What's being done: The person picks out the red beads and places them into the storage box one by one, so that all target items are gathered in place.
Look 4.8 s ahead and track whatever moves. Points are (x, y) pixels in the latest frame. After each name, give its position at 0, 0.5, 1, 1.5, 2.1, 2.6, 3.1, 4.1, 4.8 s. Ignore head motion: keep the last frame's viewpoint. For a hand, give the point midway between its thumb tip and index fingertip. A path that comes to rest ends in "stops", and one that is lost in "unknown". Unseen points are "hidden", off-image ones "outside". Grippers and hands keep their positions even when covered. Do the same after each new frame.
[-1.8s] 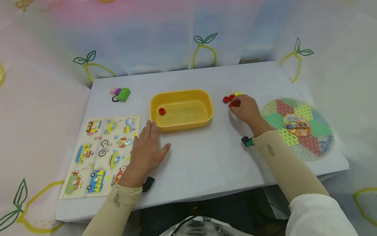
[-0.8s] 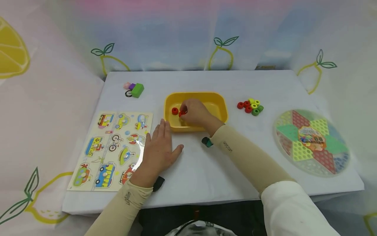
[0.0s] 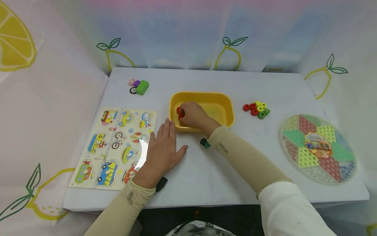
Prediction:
red bead: (254, 112) (254, 112) (254, 112) (255, 111) (247, 104) (200, 102) (189, 105) (187, 108) (187, 108)
right hand: (177, 117) (224, 99) (255, 110) (254, 112) (243, 104) (197, 101) (186, 106) (228, 93) (257, 105)

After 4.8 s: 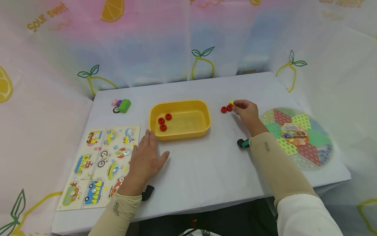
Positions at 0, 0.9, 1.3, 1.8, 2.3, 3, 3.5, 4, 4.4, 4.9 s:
red bead: (230, 108) (229, 107) (229, 107) (229, 108) (219, 105) (179, 114) (170, 121) (173, 119) stops
right hand: (230, 105) (227, 107) (226, 108) (226, 108) (215, 105) (175, 114) (165, 117) (200, 101) (223, 109) (220, 109)

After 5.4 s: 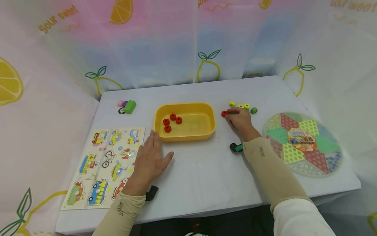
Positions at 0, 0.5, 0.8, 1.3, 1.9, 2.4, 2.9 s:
red bead: (224, 113) (221, 115) (222, 114) (211, 106) (177, 119) (174, 122) (173, 124)
right hand: (224, 114) (218, 115) (219, 114) (207, 107) (173, 118) (169, 122) (170, 123)

